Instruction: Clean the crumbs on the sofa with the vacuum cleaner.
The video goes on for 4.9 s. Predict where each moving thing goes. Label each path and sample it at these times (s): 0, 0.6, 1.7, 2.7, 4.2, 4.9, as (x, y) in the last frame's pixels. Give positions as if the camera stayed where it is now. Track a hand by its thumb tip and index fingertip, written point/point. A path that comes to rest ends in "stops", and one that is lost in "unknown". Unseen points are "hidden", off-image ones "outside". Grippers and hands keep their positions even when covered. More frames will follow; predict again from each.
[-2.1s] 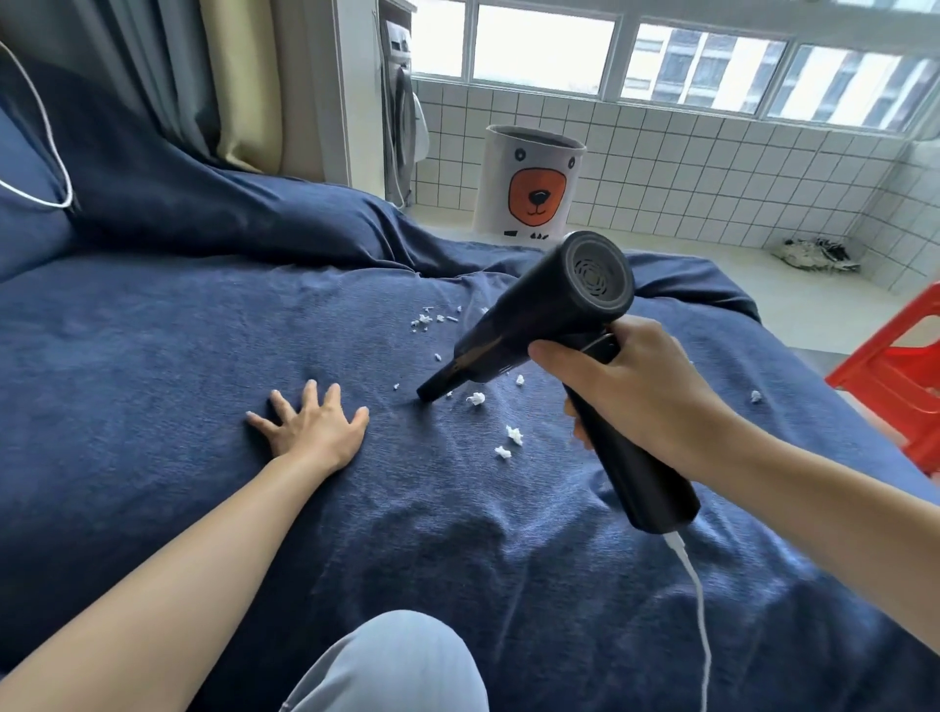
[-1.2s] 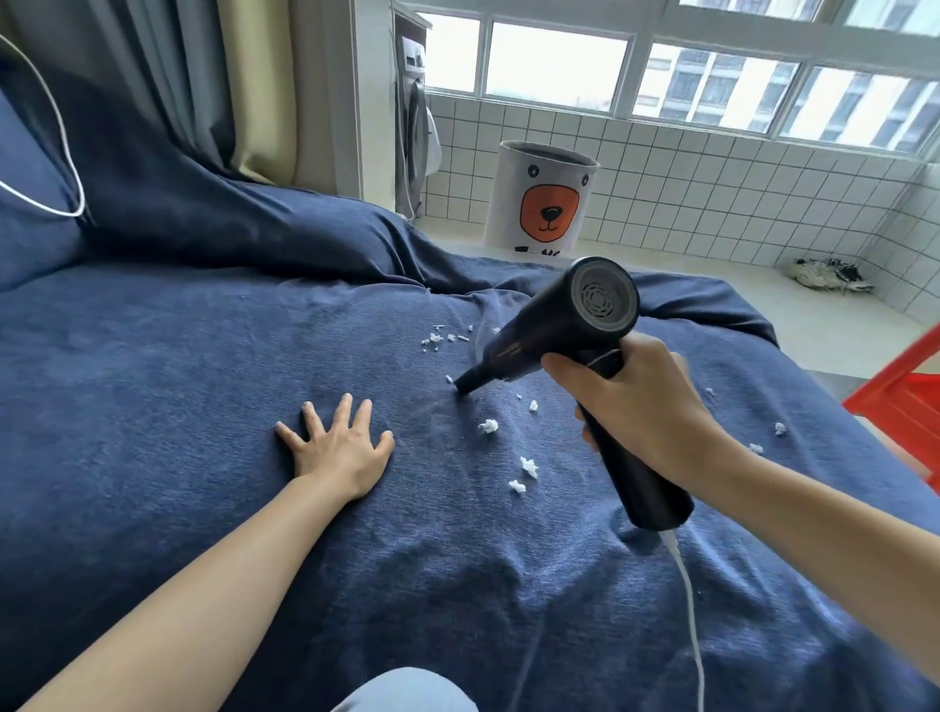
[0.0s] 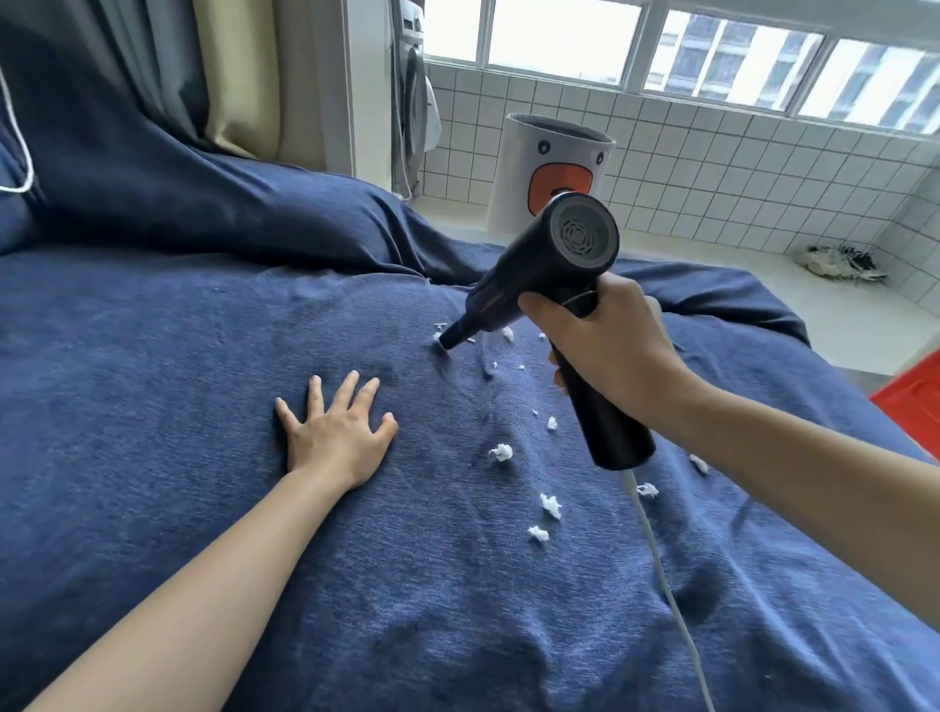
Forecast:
black handheld vacuum cleaner: (552, 282) (534, 261) (624, 272) (763, 344) (886, 441) outside
left hand: (390, 409)/(373, 373) (389, 410)/(371, 373) (399, 412)/(386, 382) (467, 470)/(446, 423) (453, 497)/(441, 455) (454, 496)/(441, 452)
right hand: (525, 295)/(545, 309) (511, 273)/(527, 290) (596, 278)/(612, 292) (723, 356)/(744, 378) (828, 475)/(873, 513) outside

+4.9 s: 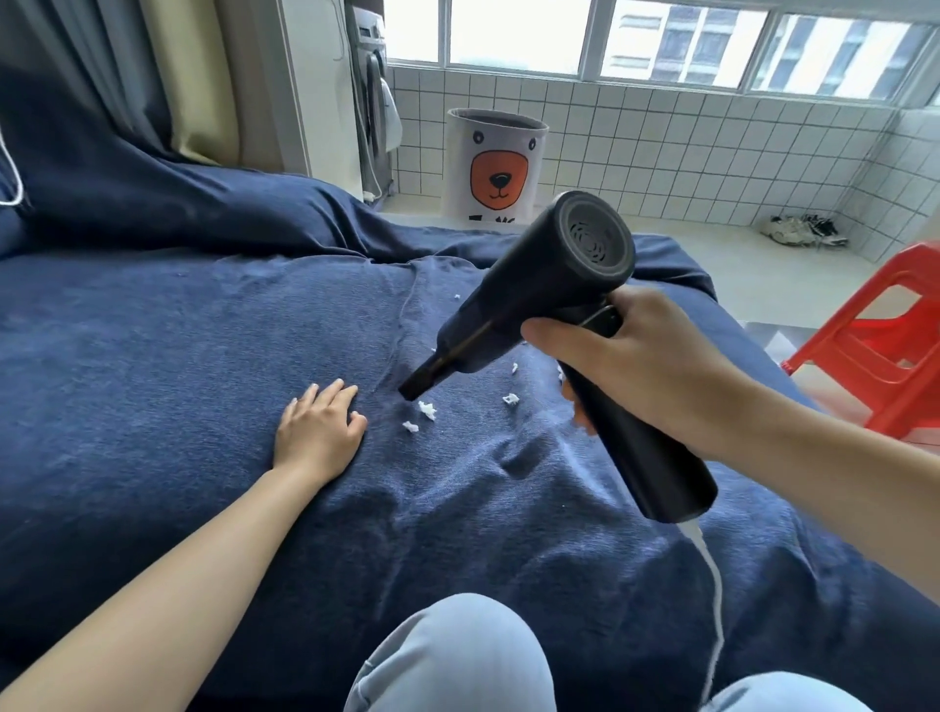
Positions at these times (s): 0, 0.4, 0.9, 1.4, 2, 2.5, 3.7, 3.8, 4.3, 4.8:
black handheld vacuum cleaner: (555, 297) (608, 337) (611, 343) (581, 295) (562, 270) (547, 249) (613, 235) (616, 235) (600, 245) (589, 254)
left hand: (355, 410)/(350, 382) (382, 413)/(358, 384) (390, 410)/(373, 383) (419, 388)/(405, 365) (432, 374)/(415, 350) (447, 362)/(432, 338) (440, 361)/(428, 338) (439, 364)/(427, 342) (438, 375)/(425, 355) (446, 382)/(428, 361)
right hand: (526, 327)/(554, 348) (580, 368)/(608, 393) (580, 370)/(611, 396) (553, 317)/(578, 337) (543, 287)/(567, 302) (527, 264)/(545, 273) (594, 248)/(606, 264) (595, 247)/(607, 264) (581, 260)/(597, 274) (569, 270)/(585, 285)

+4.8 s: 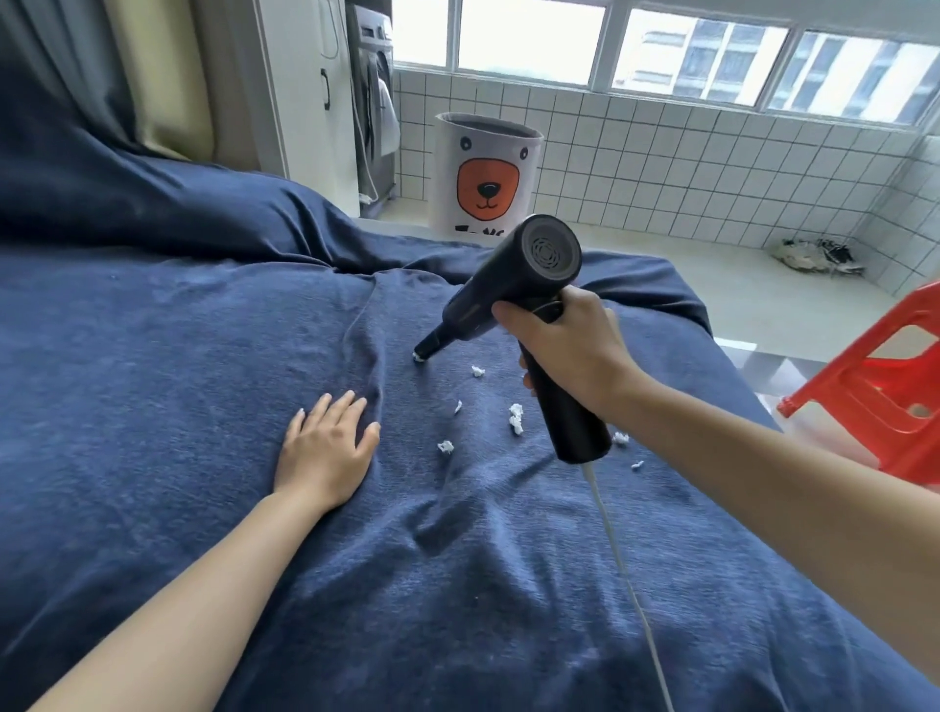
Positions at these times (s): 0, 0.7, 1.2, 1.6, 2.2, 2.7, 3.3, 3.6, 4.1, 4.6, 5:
black handheld vacuum cleaner: (521, 289) (538, 291) (630, 329) (633, 350) (660, 391) (751, 406) (709, 367) (712, 347) (699, 323) (718, 302) (705, 309)
left hand: (373, 421)/(360, 393) (376, 428)/(358, 395) (401, 451)/(371, 407) (400, 450)/(372, 407) (393, 451)/(369, 412) (465, 457)/(437, 424) (473, 441)/(456, 404) (473, 431)/(457, 396) (474, 426)/(459, 393) (478, 414)/(464, 383) (482, 408)/(467, 378)
right hand: (497, 307)/(517, 326) (514, 314)/(536, 327) (598, 349)/(621, 370) (600, 374)/(627, 401) (623, 430)/(654, 458) (714, 435)/(745, 463) (673, 393)/(704, 417) (674, 367)/(702, 389) (665, 342)/(687, 364) (685, 317)/(706, 336) (672, 324)/(692, 343)

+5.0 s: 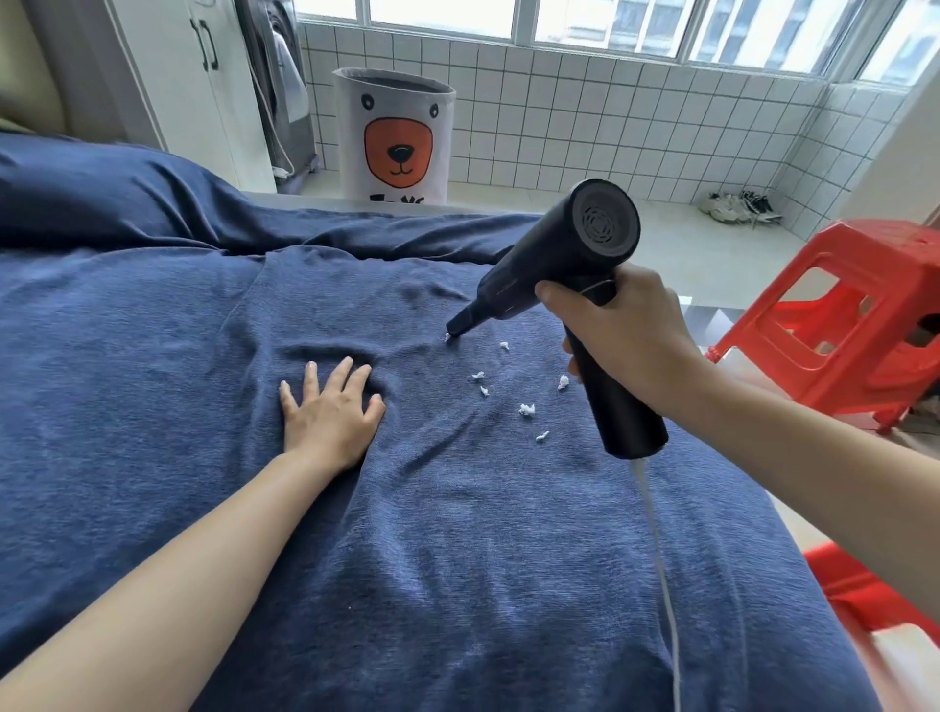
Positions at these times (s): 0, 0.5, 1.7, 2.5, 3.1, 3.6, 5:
black handheld vacuum cleaner: (573, 264) (571, 279) (673, 323) (725, 370) (819, 455) (781, 377) (685, 294)
left hand: (378, 393)/(363, 362) (375, 396)/(363, 364) (426, 429)/(410, 391) (414, 439)/(403, 403) (408, 446)/(401, 411) (411, 447)/(404, 411) (490, 334)/(475, 279)
right hand: (541, 284)/(564, 303) (542, 304)/(567, 327) (631, 346)/(657, 384) (674, 400)/(720, 432) (761, 479)/(832, 521) (732, 395)/(765, 427) (662, 291)/(669, 318)

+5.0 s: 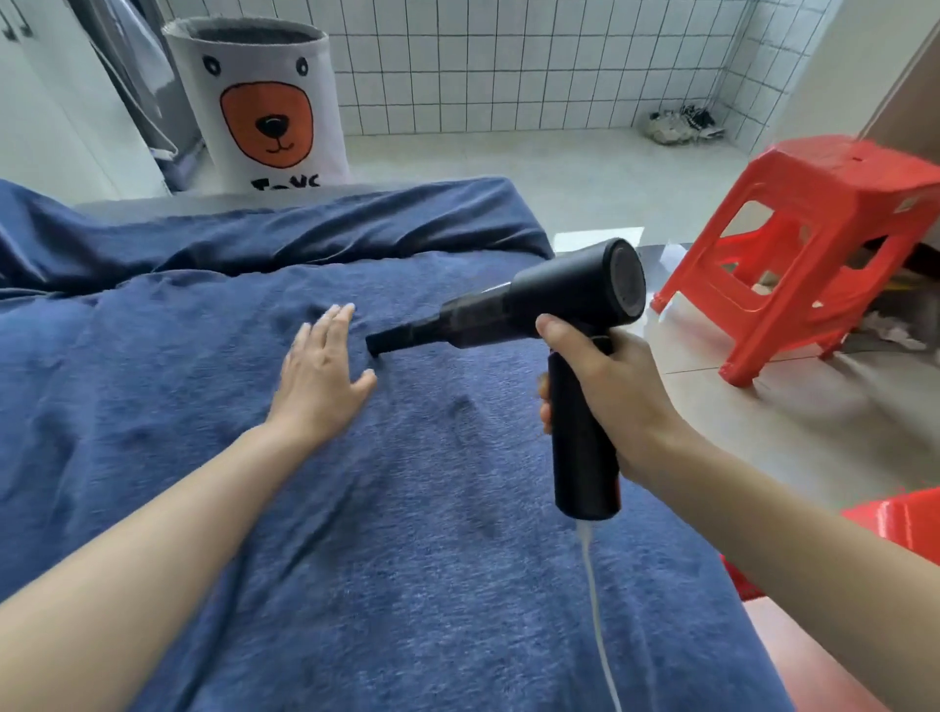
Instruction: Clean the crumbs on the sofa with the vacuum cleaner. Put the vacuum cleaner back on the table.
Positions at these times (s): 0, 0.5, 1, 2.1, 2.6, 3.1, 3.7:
black handheld vacuum cleaner: (566, 323) outside hidden hidden hidden hidden hidden
left hand: (370, 370)/(343, 305) outside unknown
right hand: (538, 322)/(551, 355) outside unknown

